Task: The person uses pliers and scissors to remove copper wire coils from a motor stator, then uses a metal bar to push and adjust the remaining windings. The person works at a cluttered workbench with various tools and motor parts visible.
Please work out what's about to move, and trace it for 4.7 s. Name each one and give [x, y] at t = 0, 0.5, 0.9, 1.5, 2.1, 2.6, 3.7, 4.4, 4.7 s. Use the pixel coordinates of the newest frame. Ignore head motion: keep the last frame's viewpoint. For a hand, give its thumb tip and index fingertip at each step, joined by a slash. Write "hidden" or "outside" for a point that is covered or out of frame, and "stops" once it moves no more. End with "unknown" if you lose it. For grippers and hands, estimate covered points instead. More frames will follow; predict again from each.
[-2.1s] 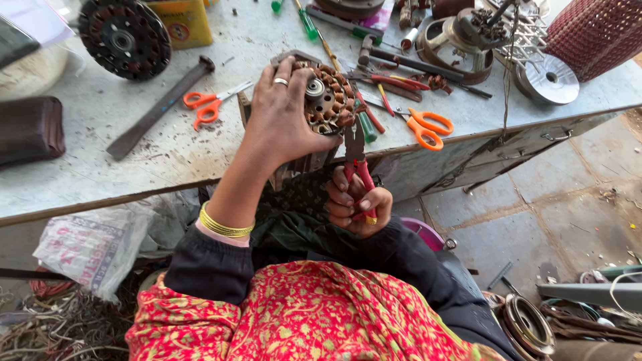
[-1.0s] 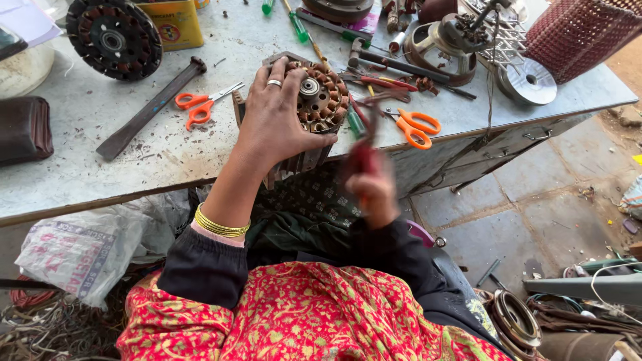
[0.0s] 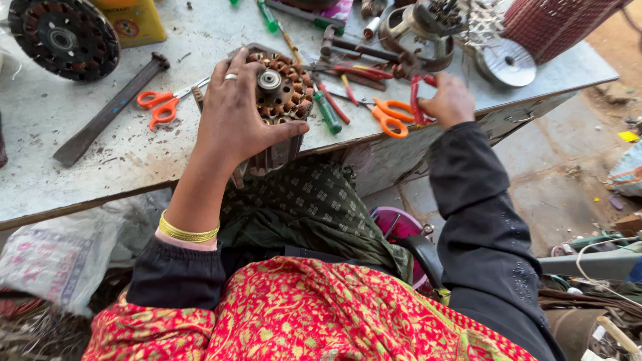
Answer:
red-handled combination pliers: [418, 90] [430, 66] [426, 74] [414, 132] [368, 132] [358, 124] [360, 127] [332, 157] [322, 157]
right hand: [420, 101]/[436, 82] [428, 70]/[426, 80] [419, 91]/[444, 74] [425, 143]/[400, 142] [372, 137]/[359, 150] [347, 130]/[347, 151] [349, 139]/[361, 147] [332, 164]/[321, 165] [314, 167]/[314, 157]

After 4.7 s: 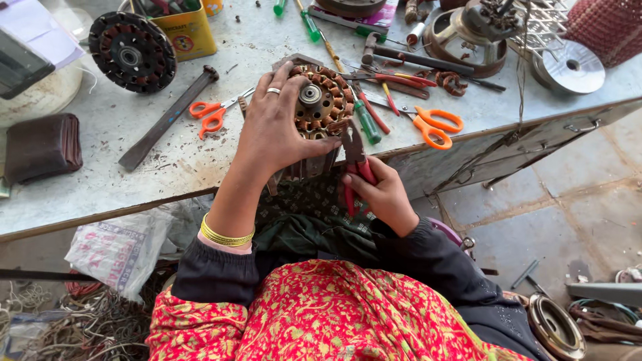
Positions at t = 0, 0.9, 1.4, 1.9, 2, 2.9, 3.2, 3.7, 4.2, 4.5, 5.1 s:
motor stator with copper coils: [316, 101] [315, 99] [313, 101] [313, 97] [312, 97] [302, 94] [305, 94] [305, 103] [303, 104] [293, 113] [295, 114]
red-handled combination pliers: [356, 165] [444, 93] [438, 97] [426, 84] [413, 87] [341, 238] [352, 229] [349, 106] [340, 116] stops
large orange-handled scissors: [423, 120] [423, 120] [423, 120] [423, 120] [423, 120] [423, 120] [423, 120] [423, 120] [415, 125] [426, 150] [379, 219]
left hand: [335, 143]/[299, 78] [337, 143]/[297, 78] [335, 141]/[296, 76] [331, 143]/[295, 78] [328, 144]/[295, 75] [314, 145]/[304, 58] [309, 148]/[306, 63] [318, 102]/[298, 76] [322, 97]/[303, 80] [323, 93]/[300, 65] [312, 76]/[300, 87]
right hand: [348, 176]/[348, 165] [455, 83]/[446, 85] [446, 94]/[438, 96] [425, 93]/[419, 87] [415, 97]/[400, 87] [355, 261]/[331, 235] [365, 251]/[343, 224] [343, 93]/[342, 96] [428, 137]/[430, 128] [441, 176]/[447, 161] [426, 252]/[393, 251]

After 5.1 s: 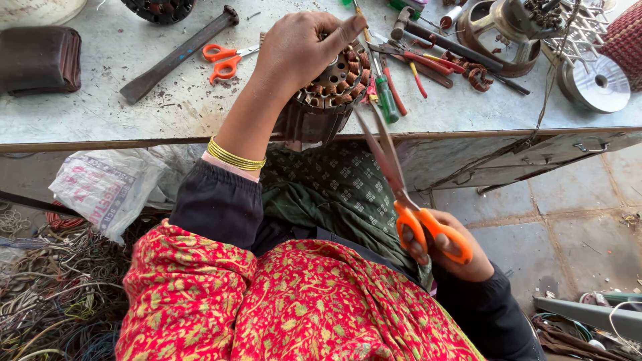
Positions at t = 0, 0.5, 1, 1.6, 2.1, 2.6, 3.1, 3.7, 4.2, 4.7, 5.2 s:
motor stator with copper coils: [331, 72] [330, 73] [335, 74] [342, 72] [337, 67] [346, 63] [346, 60] [338, 63] [340, 69] [339, 66] [337, 63]
large orange-handled scissors: [403, 198] [402, 198] [425, 207] [411, 215] [356, 192] [424, 200] [393, 197] [386, 196] [404, 189] [396, 186] [437, 202]
left hand: [362, 29]/[339, 45] [359, 27]/[340, 43] [360, 25]/[342, 48] [360, 7]/[353, 27] [353, 8]/[333, 51] [362, 1]/[347, 35] outside/[339, 41] [356, 6]/[337, 45] [363, 14]/[340, 40] [356, 10]/[334, 47] [357, 8]/[332, 45]
right hand: [447, 240]/[406, 235] [448, 230]/[407, 236] [448, 229]/[441, 248] [415, 250]/[409, 248] [343, 229]/[347, 217] [464, 210]/[420, 241] [393, 225]/[393, 232] [391, 223]/[387, 228] [405, 214]/[413, 230] [409, 215]/[397, 226] [467, 233]/[428, 221]

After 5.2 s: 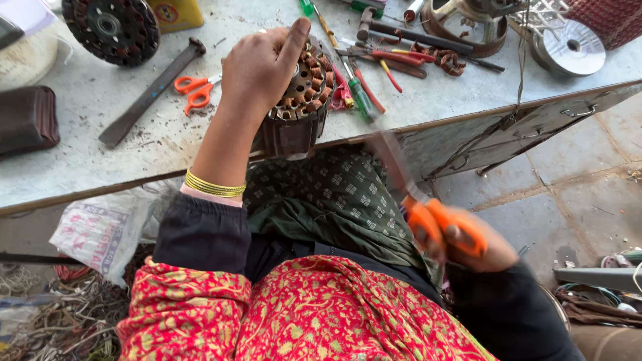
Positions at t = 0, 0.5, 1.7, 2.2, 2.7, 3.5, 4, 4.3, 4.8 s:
motor stator with copper coils: [299, 80] [299, 81] hidden hidden hidden [301, 60] [296, 64] stops
large orange-handled scissors: [416, 198] [431, 113] [486, 187] [440, 196] [436, 163] [415, 107] stops
wire cutters with thin red handles: [381, 55] [381, 55] [381, 55] [381, 55] [381, 55] [381, 55] [381, 55] [368, 48] [391, 15]
left hand: [304, 27]/[293, 64] [306, 27]/[299, 45] unknown
right hand: [451, 224]/[416, 217] [438, 135]/[449, 126] [510, 202]/[445, 193] [462, 236]/[437, 228] [448, 190]/[445, 178] [417, 127]/[430, 112] [391, 73]/[395, 64] [381, 53]/[377, 49] [416, 29]/[414, 27]

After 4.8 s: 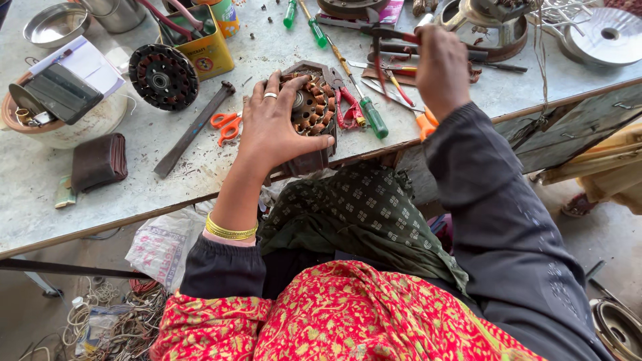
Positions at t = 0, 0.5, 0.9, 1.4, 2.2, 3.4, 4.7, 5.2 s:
motor stator with copper coils: [306, 104] [308, 104] [309, 97] [297, 110] [268, 53] [298, 122] [280, 127] [280, 127]
wire cutters with thin red handles: [391, 42] [466, 100] [468, 132] [428, 172] [422, 172] [379, 210] [355, 211] [339, 188]
left hand: [331, 146]/[303, 77] [328, 139]/[292, 65] [323, 146]/[305, 62] [322, 146]/[325, 72] [303, 78]/[243, 13] [330, 148]/[244, 104] [365, 200]/[364, 187] [289, 122]/[273, 84]
right hand: [426, 46]/[424, 45] [483, 122]/[479, 111] [466, 164]/[459, 148] [427, 194]/[416, 179] [426, 195]/[413, 180] [403, 229]/[389, 212] [397, 249]/[359, 225] [378, 217]/[368, 173]

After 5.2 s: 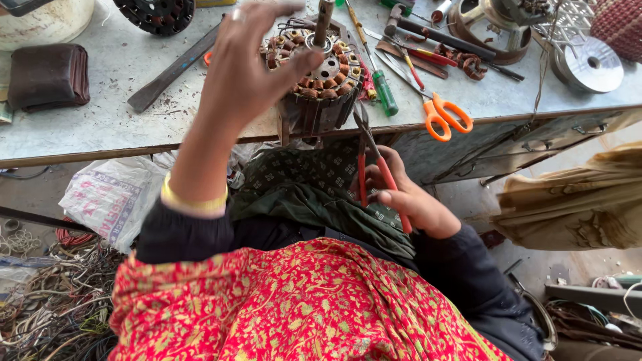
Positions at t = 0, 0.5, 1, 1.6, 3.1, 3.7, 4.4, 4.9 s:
wire cutters with thin red handles: [372, 155] [372, 147] [374, 143] [383, 134] [358, 140] [386, 144] [357, 143] [369, 140]
left hand: [317, 68]/[298, 18] [344, 39]/[316, 44] [348, 40]/[315, 55] [350, 32]/[312, 55] [351, 43]/[317, 56] [350, 38]/[319, 48] [345, 41]/[312, 61] [341, 27]/[298, 56]
right hand: [383, 196]/[369, 149] [383, 184]/[372, 142] [378, 188]/[385, 122] [389, 166]/[379, 124] [359, 166]/[346, 149] [376, 151]/[375, 160] [361, 162]/[356, 127] [369, 170]/[354, 153]

